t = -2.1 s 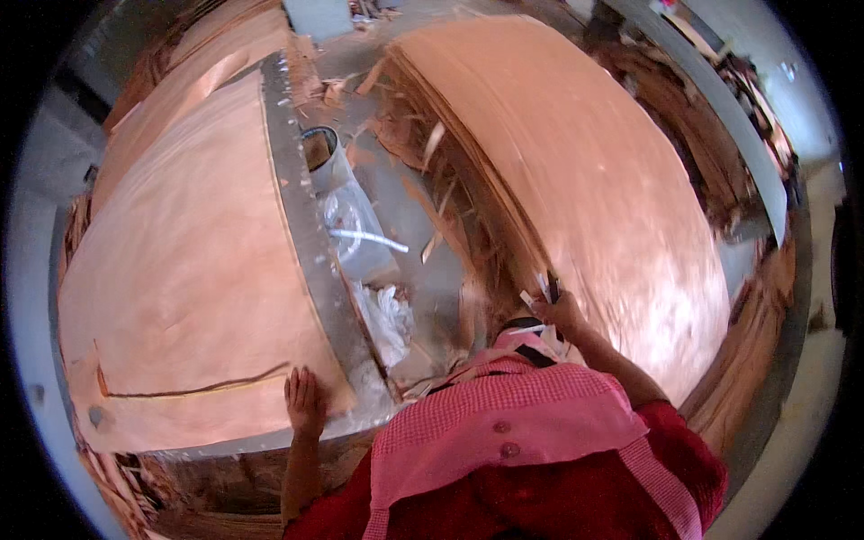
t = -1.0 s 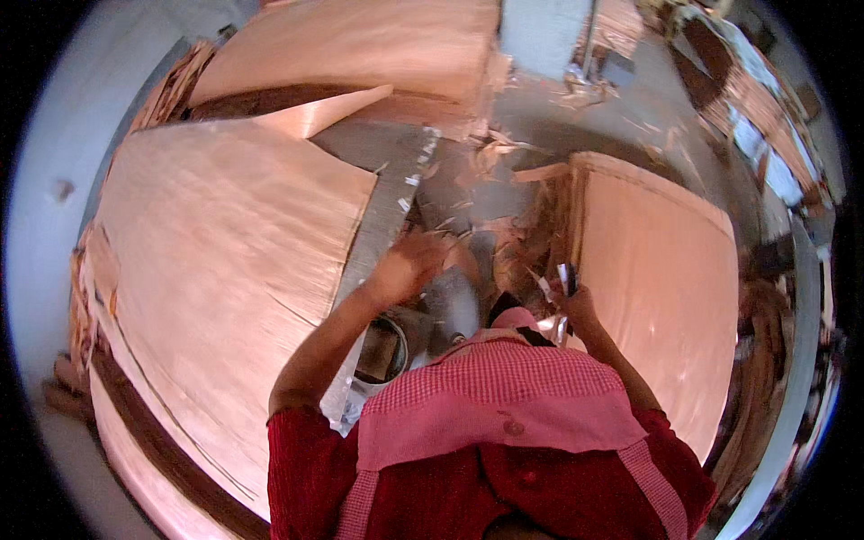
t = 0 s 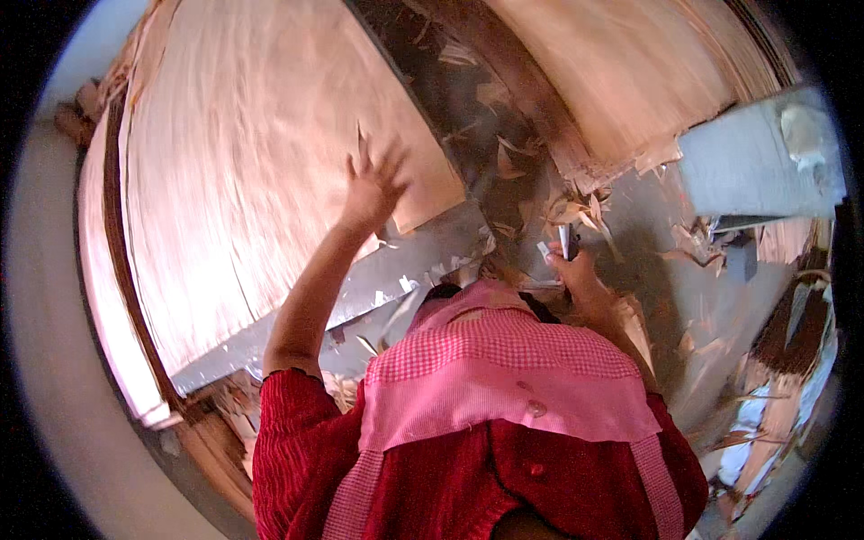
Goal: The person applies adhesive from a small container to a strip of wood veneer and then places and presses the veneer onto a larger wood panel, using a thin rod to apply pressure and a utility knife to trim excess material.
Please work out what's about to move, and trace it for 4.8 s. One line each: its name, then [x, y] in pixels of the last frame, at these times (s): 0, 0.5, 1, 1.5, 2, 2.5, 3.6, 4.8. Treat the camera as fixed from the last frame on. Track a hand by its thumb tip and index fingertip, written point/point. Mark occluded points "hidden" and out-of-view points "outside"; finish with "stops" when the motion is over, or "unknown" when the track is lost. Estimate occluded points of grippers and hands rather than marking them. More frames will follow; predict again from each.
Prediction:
black utility knife: [571, 244] [513, 200] [525, 184] [502, 140] [369, 154] [375, 159] [382, 157] [401, 209]
white tape strip: [547, 251] [485, 209] [496, 196] [485, 163] [364, 177] [366, 164] [373, 157] [402, 225]
left hand: [405, 181]/[405, 144] [413, 210]/[380, 193] [394, 184]/[410, 182] [384, 208]/[378, 194] [384, 208]/[384, 203] [374, 203]/[358, 186] [382, 201]/[369, 177] [406, 246]/[383, 226]
right hand: [549, 256]/[550, 246] [492, 217]/[491, 207] [499, 199]/[498, 190] [489, 166]/[485, 160] [370, 178]/[370, 175] [379, 183]/[376, 176] [382, 181]/[386, 176] [406, 223]/[416, 223]

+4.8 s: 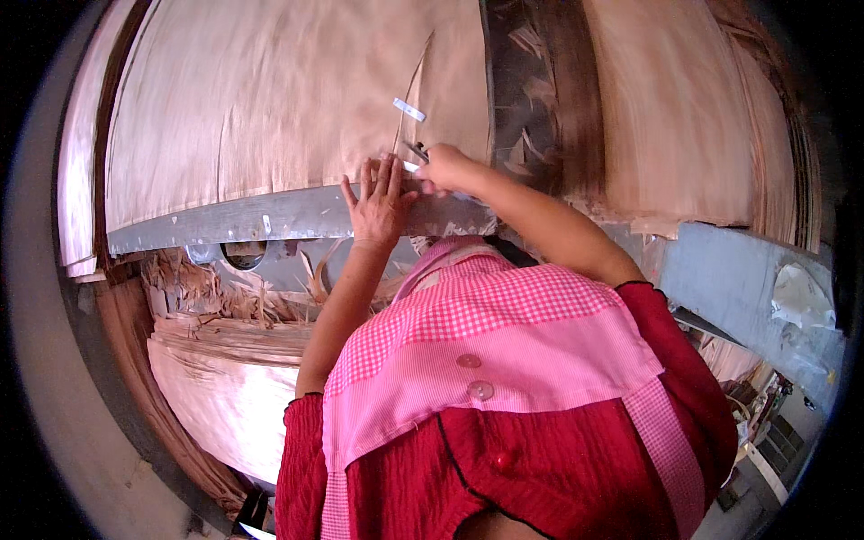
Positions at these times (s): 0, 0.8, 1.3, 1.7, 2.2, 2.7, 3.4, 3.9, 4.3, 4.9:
black utility knife: [420, 153] [547, 140] [349, 202] [189, 251] [132, 217] [130, 212] [108, 192] [154, 93] [148, 104] outside
white tape strip: [413, 167] [539, 142] [276, 251] [160, 286] [114, 247] [111, 242] [91, 202] [130, 103] [142, 105] outside
left hand: [409, 190]/[396, 160] [464, 185]/[453, 149] [285, 205]/[267, 182] [216, 323]/[207, 310] [148, 339]/[143, 331] [109, 270]/[109, 262] [115, 114]/[118, 105] [153, 80]/[157, 66] [133, 73]/[137, 62] outside
right hand: [418, 168]/[427, 173] [537, 142]/[542, 148] [330, 211]/[337, 210] [182, 256]/[188, 256] [124, 214]/[126, 215] [125, 202]/[129, 201] [108, 180]/[112, 181] [160, 76]/[162, 79] [153, 93]/[157, 97] outside

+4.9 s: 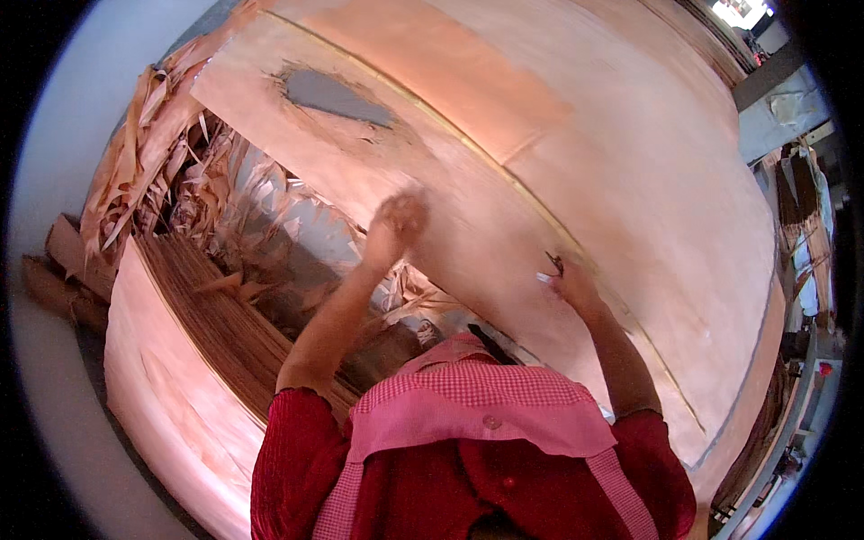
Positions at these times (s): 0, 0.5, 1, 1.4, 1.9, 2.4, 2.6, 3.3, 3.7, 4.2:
black utility knife: [558, 265] [501, 164] [498, 185] [523, 154] [568, 58] [518, 77] [512, 69] [623, 111] [468, 173] [429, 159]
white tape strip: [547, 279] [574, 294] [602, 308] stops
thin bamboo rod: [499, 169] [499, 169] [446, 152] [429, 99] [498, 40] [293, 2] stops
orange veneer patch sheet: [439, 74] [439, 74] [439, 74] [439, 74] [439, 74] [428, 60] [427, 72] [433, 26] [410, 89] [405, 110]
left hand: [412, 223]/[416, 203] [323, 108]/[311, 115] [346, 143]/[351, 117] [342, 150]/[353, 124] [332, 138]/[341, 119] [381, 26]/[398, 11] [431, 20]/[455, 10] outside [291, 68]/[305, 65] [289, 69]/[296, 67]
right hand: [549, 276]/[554, 268] [498, 170]/[503, 159] [493, 190]/[491, 166] [514, 150]/[518, 134] [563, 62]/[571, 56] [514, 73]/[514, 70] [518, 65]/[513, 58] [624, 97]/[627, 82] [473, 165]/[471, 149] [425, 160]/[434, 143]

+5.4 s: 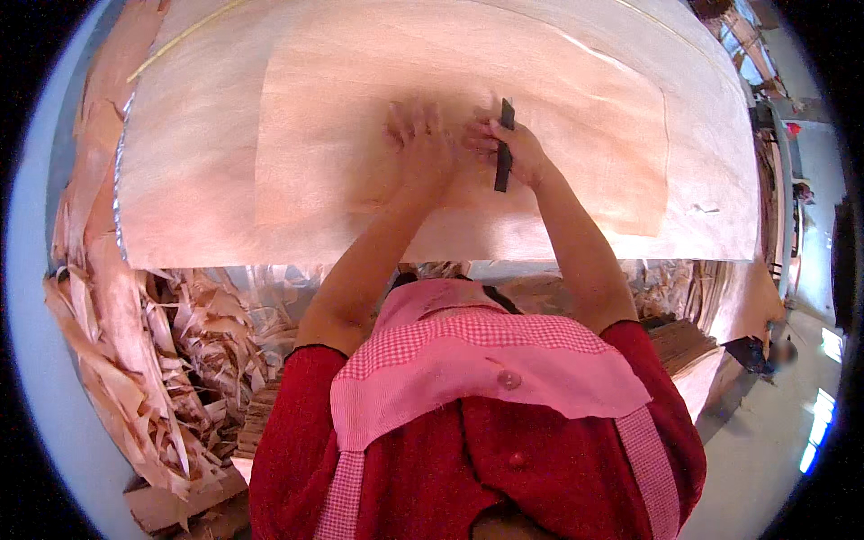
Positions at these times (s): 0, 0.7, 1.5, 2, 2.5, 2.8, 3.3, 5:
black utility knife: [505, 144] [350, 166] [370, 185] [382, 197] [560, 203] [631, 192] [514, 130] [559, 112]
left hand: [454, 142]/[441, 111] [285, 137]/[278, 117] [283, 142]/[277, 118] [328, 134]/[312, 107] [361, 139]/[342, 111] [354, 142]/[337, 114] [313, 132]/[285, 118] [344, 118]/[318, 94]
right hand: [492, 123]/[482, 121] [346, 153]/[347, 165] [290, 172]/[299, 151] [389, 206]/[371, 184] [548, 212]/[527, 193] [625, 202]/[607, 190] [519, 143]/[500, 121] [533, 105]/[525, 98]

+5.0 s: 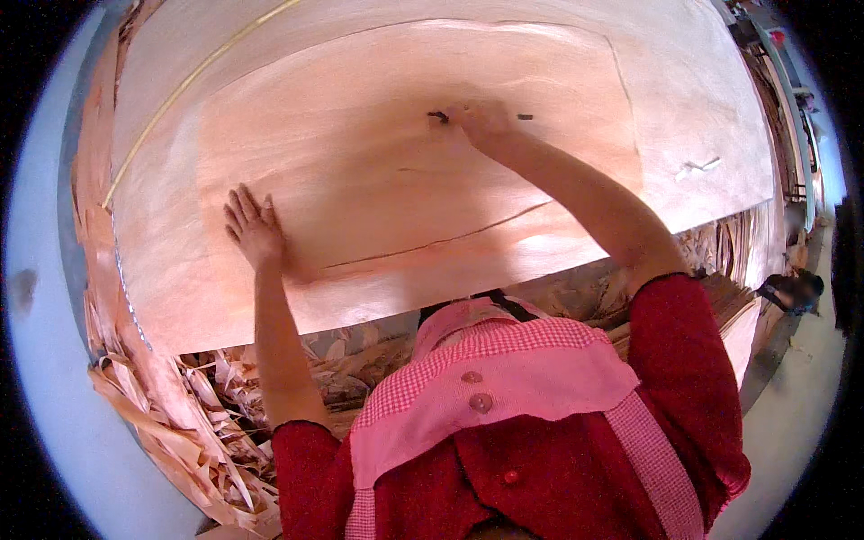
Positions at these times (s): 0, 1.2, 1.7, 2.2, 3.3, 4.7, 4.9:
black utility knife: [473, 117] [592, 178] [599, 173] [525, 180] [442, 164] stops
white tape strip: [698, 167] [698, 167] [698, 167] [698, 167] [698, 167] [655, 239] [604, 242]
orange veneer patch sheet: [412, 148] [412, 148] [412, 148] [412, 148] [377, 72] [454, 67] [454, 67]
left hand: [269, 201]/[240, 188] [254, 205]/[240, 199] [247, 208]/[237, 203] [252, 207]/[241, 200] [226, 196]/[231, 192] [559, 160]/[562, 150] [542, 190]/[551, 178]
right hand: [443, 119]/[436, 112] [589, 180]/[570, 169] [604, 176]/[582, 174] [517, 183]/[502, 169] [558, 34]/[565, 18] [656, 242]/[652, 238] [593, 210]/[586, 210]

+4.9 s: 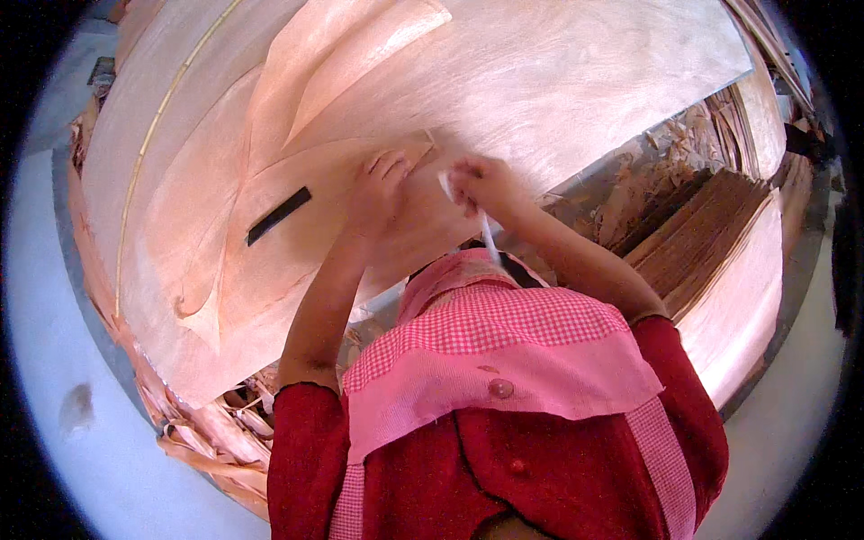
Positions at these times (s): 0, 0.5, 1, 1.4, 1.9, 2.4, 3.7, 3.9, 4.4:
white tape strip: [473, 216] [444, 192] [441, 177] [449, 181] [423, 261] [263, 341] [194, 295] [192, 282] [288, 295]
orange veneer patch sheet: [283, 108] [283, 108] [283, 108] [283, 108] [231, 137] [145, 262] [121, 233] stops
left hand: [398, 181]/[403, 164] [420, 172]/[416, 143] [419, 169]/[428, 151] [420, 168]/[430, 155] [233, 186]/[223, 165] [116, 246]/[116, 237] [203, 278]/[198, 265] [214, 267]/[209, 251] [308, 303]/[294, 274]
right hand: [452, 182]/[449, 182] [443, 162]/[441, 165] [455, 187]/[451, 199] [466, 184]/[467, 184] [444, 253]/[448, 255] [285, 341]/[289, 337] [210, 256]/[216, 262] [225, 259]/[230, 256] [313, 274]/[317, 278]

